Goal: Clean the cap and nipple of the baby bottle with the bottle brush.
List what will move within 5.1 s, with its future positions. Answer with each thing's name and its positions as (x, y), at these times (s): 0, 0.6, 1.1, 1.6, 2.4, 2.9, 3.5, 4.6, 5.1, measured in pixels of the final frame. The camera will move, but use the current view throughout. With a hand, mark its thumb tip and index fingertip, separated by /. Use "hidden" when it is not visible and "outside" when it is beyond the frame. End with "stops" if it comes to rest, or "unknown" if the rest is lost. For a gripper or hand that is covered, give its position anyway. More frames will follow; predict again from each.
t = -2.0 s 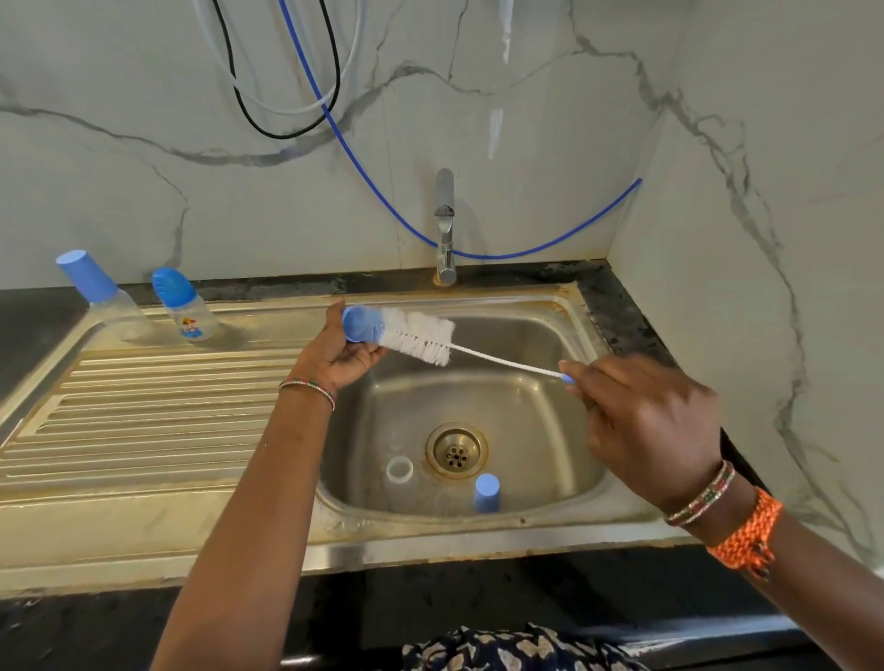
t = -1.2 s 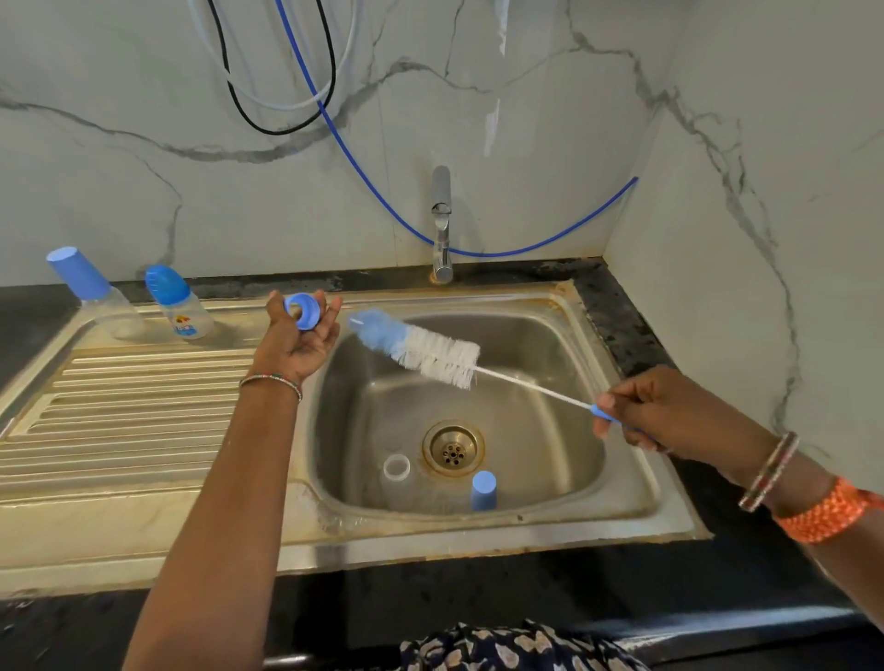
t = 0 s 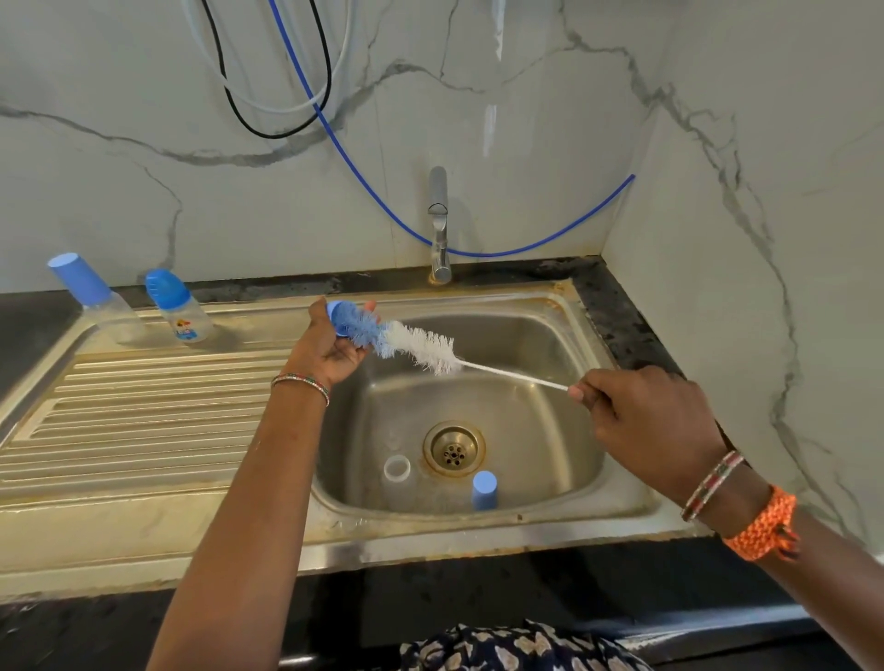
blue and white bottle brush: (439, 356) (471, 382) (460, 324) (437, 347) (473, 340) (484, 365) (455, 347) (443, 315) (438, 320)
blue bottle collar ring: (338, 317) (315, 338) (387, 389) (403, 398) (397, 404) stops
clear bottle nipple: hidden hidden hidden hidden (395, 373) (366, 330) (359, 327) (351, 283) hidden
left hand: (328, 296)/(365, 304) (295, 310)/(322, 328) (395, 400)/(391, 392) (403, 412)/(409, 402) (386, 361)/(395, 371) (363, 320)/(377, 326) (357, 309)/(367, 315) (344, 270)/(366, 275) (339, 278)/(365, 274)
right hand: (574, 385)/(583, 404) (596, 401)/(610, 441) (546, 370)/(555, 388) (516, 367)/(527, 379) (559, 380)/(561, 381) (598, 416)/(597, 416) (581, 392)/(577, 387) (555, 380)/(551, 404) (567, 382)/(563, 382)

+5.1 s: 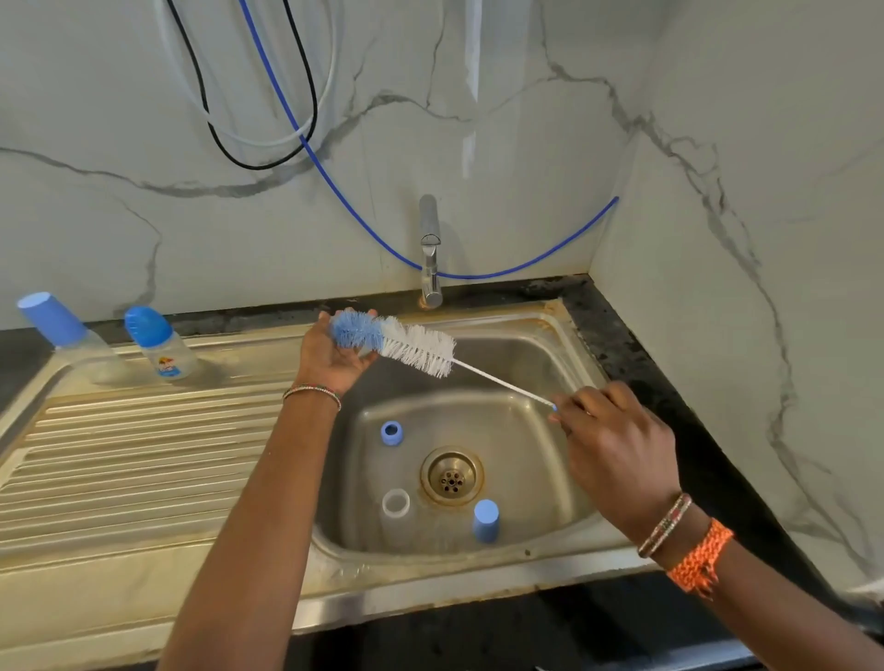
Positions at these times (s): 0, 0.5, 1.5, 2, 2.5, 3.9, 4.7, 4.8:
blue and white bottle brush: (437, 354) (433, 392) (427, 403) (431, 367) (438, 355) (438, 339) (471, 378) (477, 383)
left hand: (330, 311)/(357, 306) (334, 317)/(356, 316) (349, 311)/(358, 308) (330, 337)/(360, 339) (326, 322)/(357, 313) (385, 472)/(388, 467) (476, 516)/(513, 487) (482, 522)/(506, 504)
right hand: (571, 415)/(566, 415) (548, 437)/(565, 442) (537, 472)/(541, 491) (565, 411)/(557, 417) (582, 395)/(565, 381) (529, 369)/(537, 392) (566, 406)/(580, 433) (574, 414)/(588, 441)

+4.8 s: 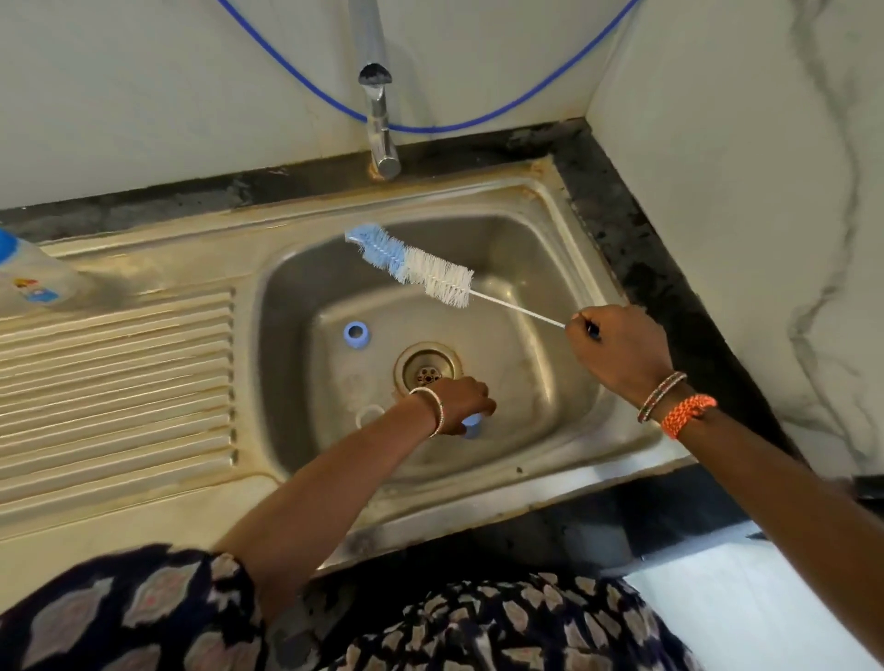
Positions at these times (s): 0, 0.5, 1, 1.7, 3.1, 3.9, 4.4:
blue and white bottle brush: (454, 285) (449, 252) (403, 291) (377, 252) (386, 265) (380, 314) (371, 309)
blue bottle cap: (472, 421) (375, 292) (227, 281) (219, 243) (226, 216) (237, 259) (222, 254)
left hand: (465, 424)/(489, 402) (351, 284)/(387, 293) (212, 269)/(242, 280) (194, 208)/(217, 222) (195, 204)/(258, 202) (191, 228)/(238, 223) (163, 220)/(231, 225)
right hand: (573, 317)/(587, 348) (564, 315)/(595, 353) (548, 335)/(582, 355) (587, 296)/(559, 274) (562, 331)/(558, 337) (558, 360)/(548, 371) (533, 367)/(527, 379)

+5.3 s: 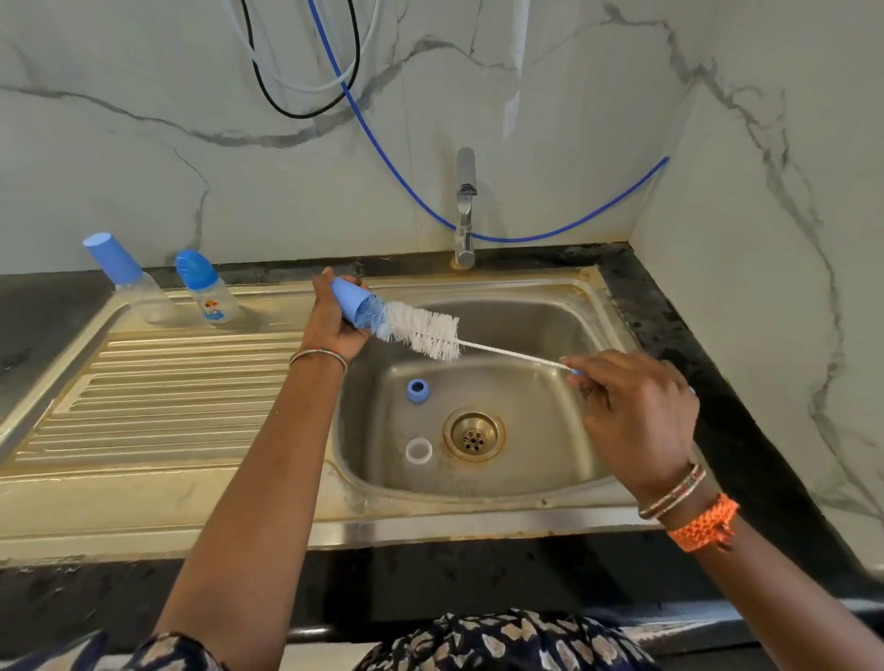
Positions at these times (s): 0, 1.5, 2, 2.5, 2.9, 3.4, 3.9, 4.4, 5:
blue and white bottle brush: (443, 338) (440, 372) (448, 345) (430, 344) (432, 350) (438, 363) (441, 357) (446, 366) (444, 355)
blue bottle cap: (352, 302) (361, 315) (349, 327) (337, 313) (341, 316) (350, 327) (350, 320) (351, 334) (355, 334)
left hand: (339, 270)/(361, 280) (349, 287)/(369, 305) (345, 310)/(361, 314) (321, 289)/(332, 301) (332, 289)/(343, 299) (347, 309)/(352, 317) (349, 297)/(368, 310) (349, 309)/(352, 323) (348, 308)/(369, 322)
right hand: (581, 378)/(565, 373) (546, 431)/(524, 442) (582, 357)/(588, 355) (552, 382)/(552, 403) (552, 392)/(557, 413) (557, 405)/(569, 423) (556, 409)/(559, 428) (568, 409)/(566, 424) (566, 397)/(562, 403)

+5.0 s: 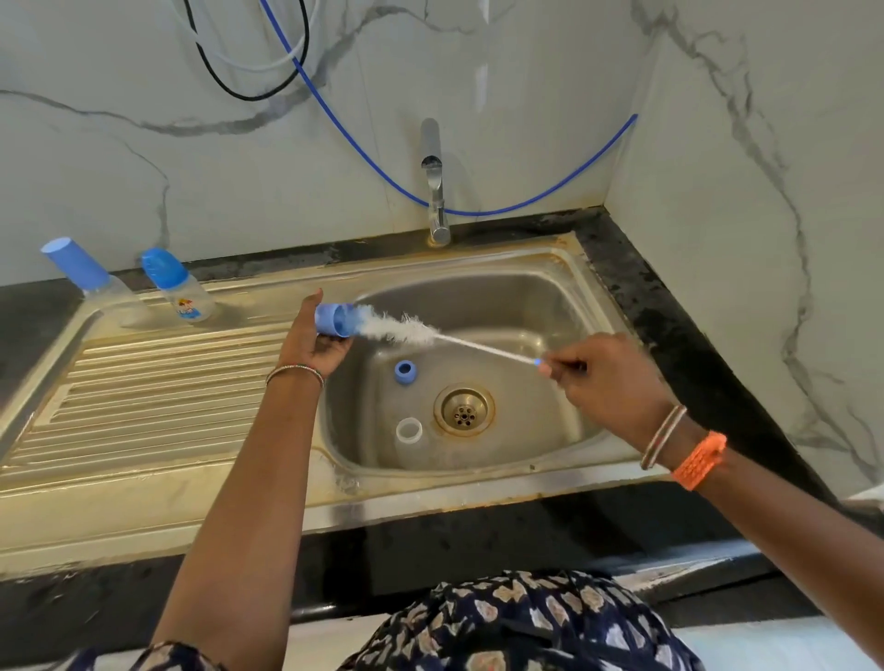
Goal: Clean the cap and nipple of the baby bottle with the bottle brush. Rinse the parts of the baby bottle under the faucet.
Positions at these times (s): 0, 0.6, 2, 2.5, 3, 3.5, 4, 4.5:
blue and white bottle brush: (421, 332) (415, 335) (583, 259) (596, 256) (614, 272) (638, 289) stops
blue bottle cap: (333, 320) (332, 335) (498, 362) (534, 405) (532, 392) (533, 406) stops
left hand: (322, 294)/(346, 307) (333, 311)/(343, 317) (478, 361)/(476, 360) (544, 424)/(535, 371) (533, 401)/(534, 395) (535, 424)/(531, 393) (461, 323)/(462, 299) (404, 382)/(387, 376)
right hand: (544, 363)/(541, 369) (544, 350)/(539, 342) (641, 338)/(631, 359) (635, 319)/(620, 332) (675, 339)/(674, 330) (696, 360)/(704, 374) (523, 344)/(511, 342) (430, 428)/(428, 432)

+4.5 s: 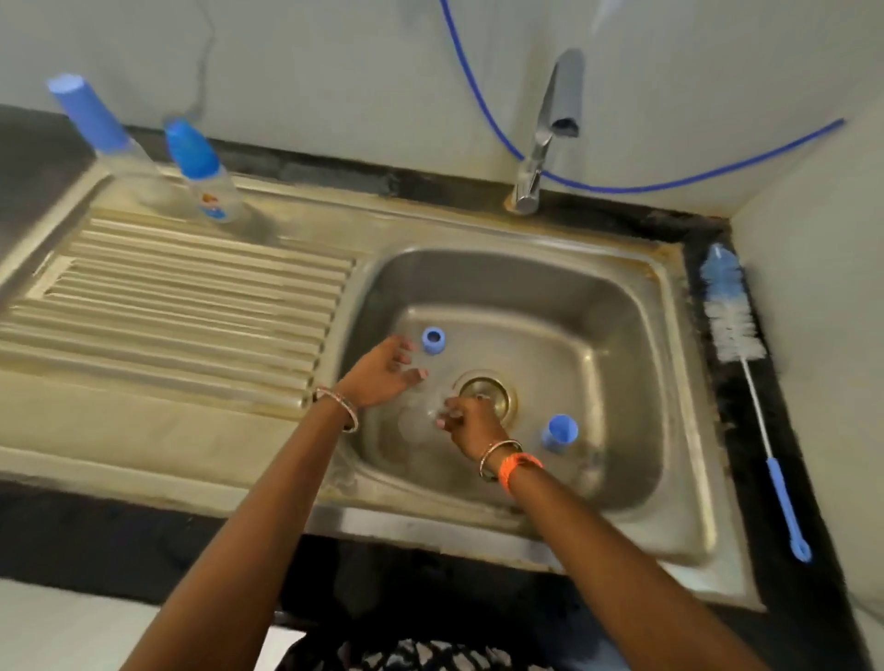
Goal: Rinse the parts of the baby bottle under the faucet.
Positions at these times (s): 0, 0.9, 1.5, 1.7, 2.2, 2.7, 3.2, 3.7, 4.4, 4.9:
small clear baby bottle: (430, 418) (488, 246) (484, 258) (481, 264) (480, 271) (487, 272) (490, 277) (491, 258) (489, 249) (488, 247)
left hand: (435, 376)/(417, 356) (494, 216)/(495, 250) (487, 228)/(489, 259) (478, 241)/(487, 265) (477, 250)/(485, 268) (488, 248)/(491, 270) (489, 252)/(493, 275) (516, 270)/(493, 249) (494, 238)/(485, 232) (491, 267)/(478, 232)
right hand: (446, 423)/(442, 426) (533, 183)/(521, 188) (525, 188)/(516, 190) (523, 189)/(516, 192) (524, 189)/(515, 191) (523, 189)/(514, 192) (519, 202)/(514, 213) (508, 215)/(498, 249) (524, 226)/(507, 239) (524, 222)/(504, 237)

